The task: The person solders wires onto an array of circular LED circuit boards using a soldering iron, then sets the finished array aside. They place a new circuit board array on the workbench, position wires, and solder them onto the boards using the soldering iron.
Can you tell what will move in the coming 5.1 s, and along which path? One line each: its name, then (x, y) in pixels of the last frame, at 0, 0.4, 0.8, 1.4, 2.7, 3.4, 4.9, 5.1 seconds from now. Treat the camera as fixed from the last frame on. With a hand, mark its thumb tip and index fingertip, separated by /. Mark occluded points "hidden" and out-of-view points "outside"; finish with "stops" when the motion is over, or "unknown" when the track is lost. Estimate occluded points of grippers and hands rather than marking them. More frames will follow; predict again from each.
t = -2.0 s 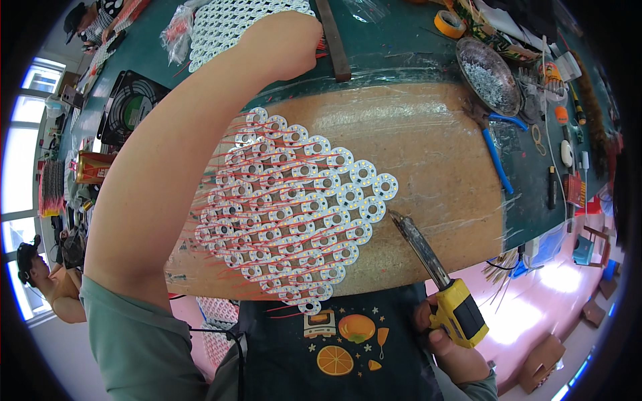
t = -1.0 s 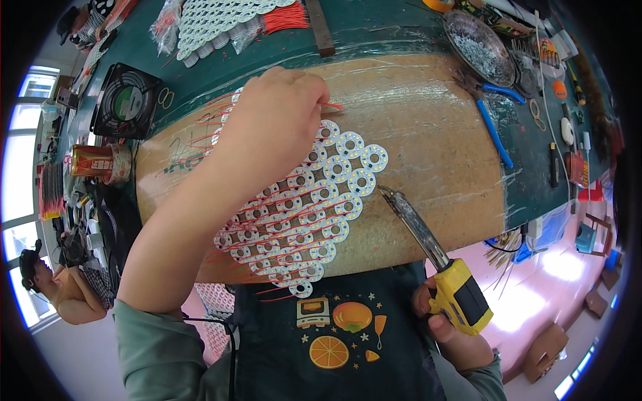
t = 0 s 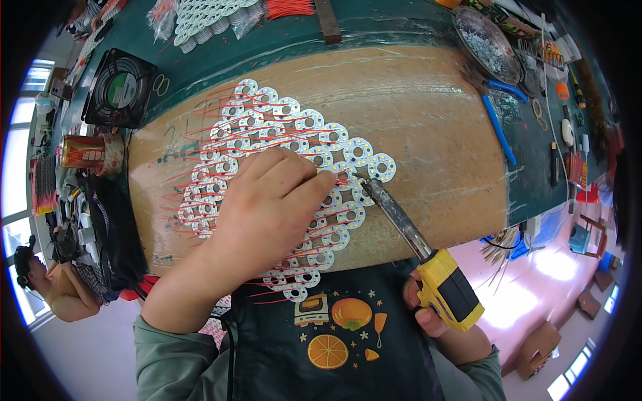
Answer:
yellow soldering gun: (437, 271) (434, 263) (434, 262) (438, 274) (447, 276) (441, 276) (444, 286) (453, 287)
small bunch of red wires: (340, 180) (337, 177) (338, 177) (339, 188) (362, 193) (363, 190) (360, 200) (359, 201)
left hand: (308, 193)/(328, 180) (307, 193)/(326, 177) (305, 193)/(326, 179) (310, 201)/(329, 187) (330, 208)/(354, 196) (332, 203)/(355, 191) (329, 214)/(351, 203) (330, 213)/(352, 202)
right hand: (409, 312)/(413, 301) (402, 306)/(410, 300) (401, 304)/(408, 298) (411, 316)/(415, 303) (421, 318)/(424, 305) (412, 317)/(420, 306) (415, 327)/(423, 316) (426, 325)/(427, 312)

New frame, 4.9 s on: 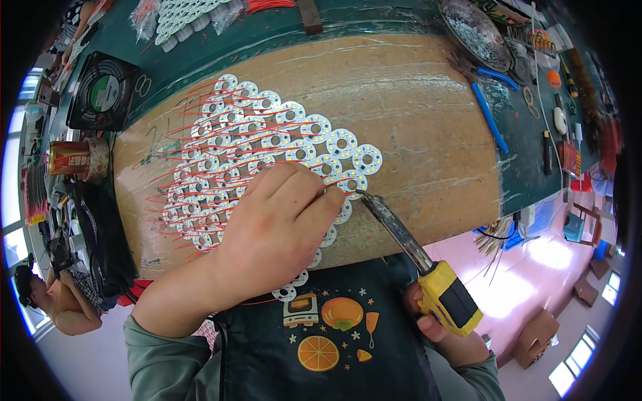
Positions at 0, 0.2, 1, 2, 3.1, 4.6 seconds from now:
yellow soldering gun: (438, 280) (448, 280) (440, 227) (473, 228) (482, 185) (483, 181)
small bunch of red wires: (347, 193) (346, 195) (336, 140) hidden hidden hidden
left hand: (316, 209)/(338, 197) (316, 208)/(338, 196) (315, 148)/(327, 138) (316, 150)/(330, 137) (266, 4)/(263, 2) (265, 15)/(259, 10)
right hand: (410, 322)/(418, 311) (422, 321)/(422, 306) (411, 288)/(407, 244) (446, 293)/(436, 225) (468, 258)/(442, 194) (468, 256)/(441, 190)

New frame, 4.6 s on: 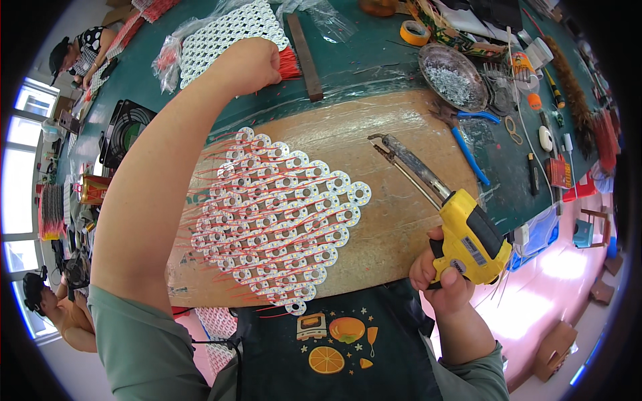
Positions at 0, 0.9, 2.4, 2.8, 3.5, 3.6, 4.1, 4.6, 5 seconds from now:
yellow soldering gun: (460, 215) hidden (461, 213) (461, 213) (439, 256) (432, 259) (428, 251) stops
small bunch of red wires: (281, 68) (285, 60) (289, 89) (266, 90) (341, 193) (340, 195) (337, 197) (336, 197) (339, 193)
left hand: (274, 77)/(269, 72) (277, 59)/(275, 54) (278, 91)/(275, 86) (254, 89)/(251, 84) (322, 196)/(330, 187) stops

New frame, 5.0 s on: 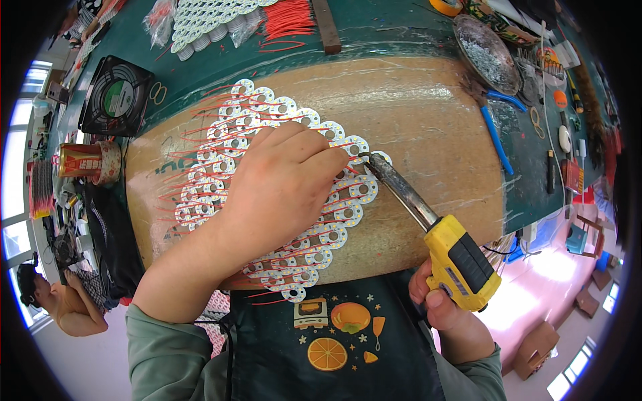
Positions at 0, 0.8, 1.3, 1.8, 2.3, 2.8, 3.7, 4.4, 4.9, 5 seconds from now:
yellow soldering gun: (446, 238) (466, 252) (459, 249) (465, 251) (466, 257) (460, 259) (458, 260) (468, 259) (485, 255) (487, 254)
small bunch of red wires: (353, 163) (367, 182) (372, 169) (372, 169) (376, 182) (374, 174) (375, 175) (376, 175) (310, 105) (274, 71)
left hand: (329, 167)/(342, 159) (340, 176)/(353, 166) (350, 169)/(360, 161) (352, 168)/(361, 160) (347, 187)/(368, 172) (342, 188)/(367, 175) (339, 189)/(366, 177) (345, 189)/(365, 175) (294, 110)/(302, 101) (269, 77)/(270, 66)
right hand: (419, 295)/(414, 268) (441, 316)/(433, 250) (427, 300)/(425, 265) (434, 304)/(428, 263) (436, 311)/(434, 261) (427, 307)/(426, 280) (427, 306)/(424, 279) (437, 312)/(433, 266) (456, 310)/(449, 255) (459, 307)/(449, 250)

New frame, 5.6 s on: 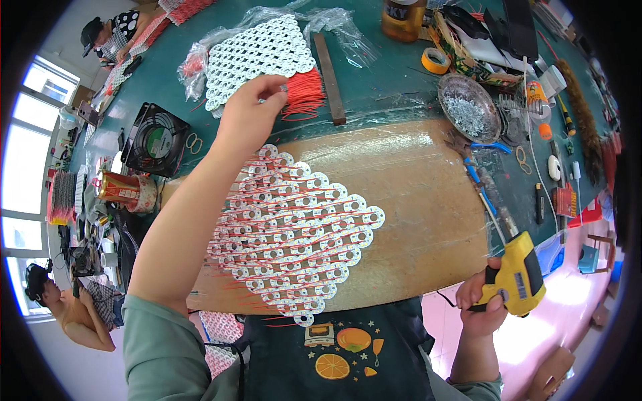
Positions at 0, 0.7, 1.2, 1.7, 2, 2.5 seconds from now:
yellow soldering gun: (517, 257) (531, 174) (511, 145) stops
left hand: (283, 99)/(284, 87) (293, 96)/(290, 83) (311, 199)/(328, 174) (309, 205)/(324, 170) (296, 282)/(296, 229) (296, 286)/(293, 230)
right hand: (497, 301)/(487, 256) (541, 184)/(509, 183) (517, 145)/(499, 156) (541, 214)/(531, 191) (436, 216)/(411, 199) (385, 194)/(377, 201)

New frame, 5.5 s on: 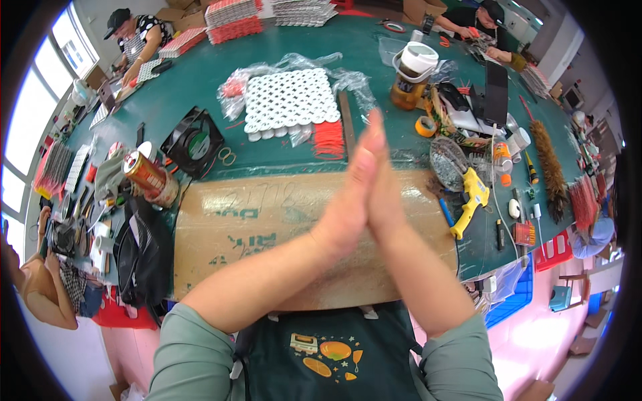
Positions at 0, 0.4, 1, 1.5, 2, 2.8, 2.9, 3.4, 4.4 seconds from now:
bare white LED board array: (289, 98) (289, 98) (299, 93) (345, 175) (342, 252) (343, 242) stops
left hand: (337, 142)/(357, 130) (336, 135)/(325, 107) (291, 120)/(293, 104) (264, 134)/(280, 127) (335, 280)/(355, 242) (353, 265)/(358, 224) (353, 266)/(358, 224) (344, 264)/(349, 219) (343, 263)/(349, 219)
right hand: (315, 198)/(333, 134) (390, 131)/(395, 116) (391, 261)/(395, 225) (431, 256)/(430, 226) (371, 272)/(377, 242) (426, 68)/(439, 50) (422, 62)/(437, 45) (401, 60)/(414, 42) (274, 166)/(287, 126)

